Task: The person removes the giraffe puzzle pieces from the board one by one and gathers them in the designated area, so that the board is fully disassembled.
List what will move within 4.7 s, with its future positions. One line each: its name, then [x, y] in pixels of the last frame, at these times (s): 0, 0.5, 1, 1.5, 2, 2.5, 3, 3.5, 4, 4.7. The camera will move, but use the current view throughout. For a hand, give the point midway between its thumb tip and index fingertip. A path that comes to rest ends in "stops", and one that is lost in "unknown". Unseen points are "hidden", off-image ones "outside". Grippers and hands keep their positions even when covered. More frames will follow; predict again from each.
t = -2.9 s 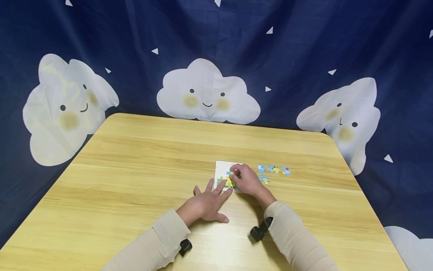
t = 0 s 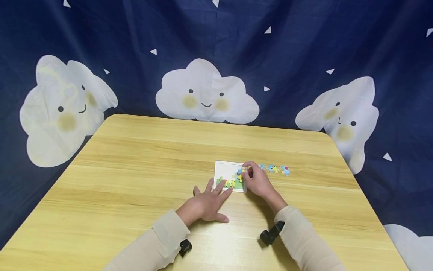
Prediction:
yellow and blue giraffe puzzle piece: [240, 175] [251, 176] [266, 176] [277, 178] stops
right hand: [241, 171] [252, 171] [269, 172] [278, 176] [275, 178] [269, 174] [257, 172] [242, 174] [237, 175] [235, 176]

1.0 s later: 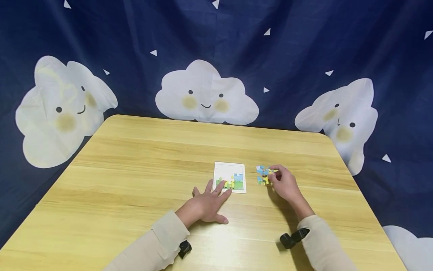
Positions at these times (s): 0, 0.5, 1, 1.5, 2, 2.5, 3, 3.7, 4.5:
yellow and blue giraffe puzzle piece: [266, 177] [276, 179] stops
right hand: [269, 173] [278, 177] [275, 179] [268, 175] [256, 173] [242, 175] [236, 176] stops

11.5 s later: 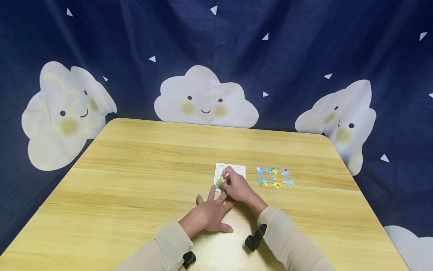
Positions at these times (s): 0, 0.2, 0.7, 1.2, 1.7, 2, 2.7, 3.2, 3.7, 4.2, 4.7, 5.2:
green corner puzzle piece with yellow patch: [220, 183] [220, 182] [233, 181] [249, 186] [263, 193] [264, 194] hidden hidden [266, 193] stops
right hand: [220, 181] [220, 181] [234, 176] [248, 182] [263, 189] [266, 191] [252, 186] [236, 185] [230, 185] stops

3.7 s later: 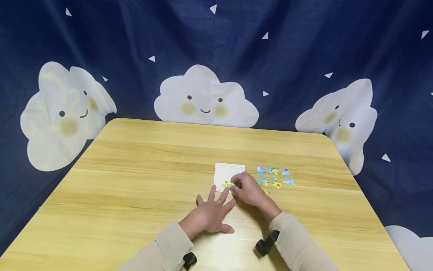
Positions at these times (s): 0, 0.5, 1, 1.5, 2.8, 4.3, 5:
giraffe legs puzzle piece: [228, 184] [229, 185] [228, 184] [229, 183] [249, 178] [279, 195] [279, 194]
right hand: [230, 185] [228, 186] [228, 186] [230, 187] [251, 177] [279, 194] [280, 194]

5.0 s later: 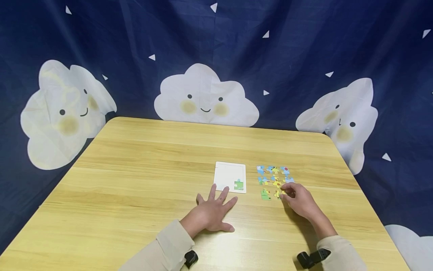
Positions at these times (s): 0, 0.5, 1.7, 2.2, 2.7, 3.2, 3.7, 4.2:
green grass corner puzzle piece: [239, 185] [239, 185] [239, 185] [239, 184] [239, 182] [239, 181] [258, 176] [283, 176]
right hand: [280, 194] [274, 187] [241, 183] [237, 184] [238, 184] [238, 182] [257, 171] [280, 175]

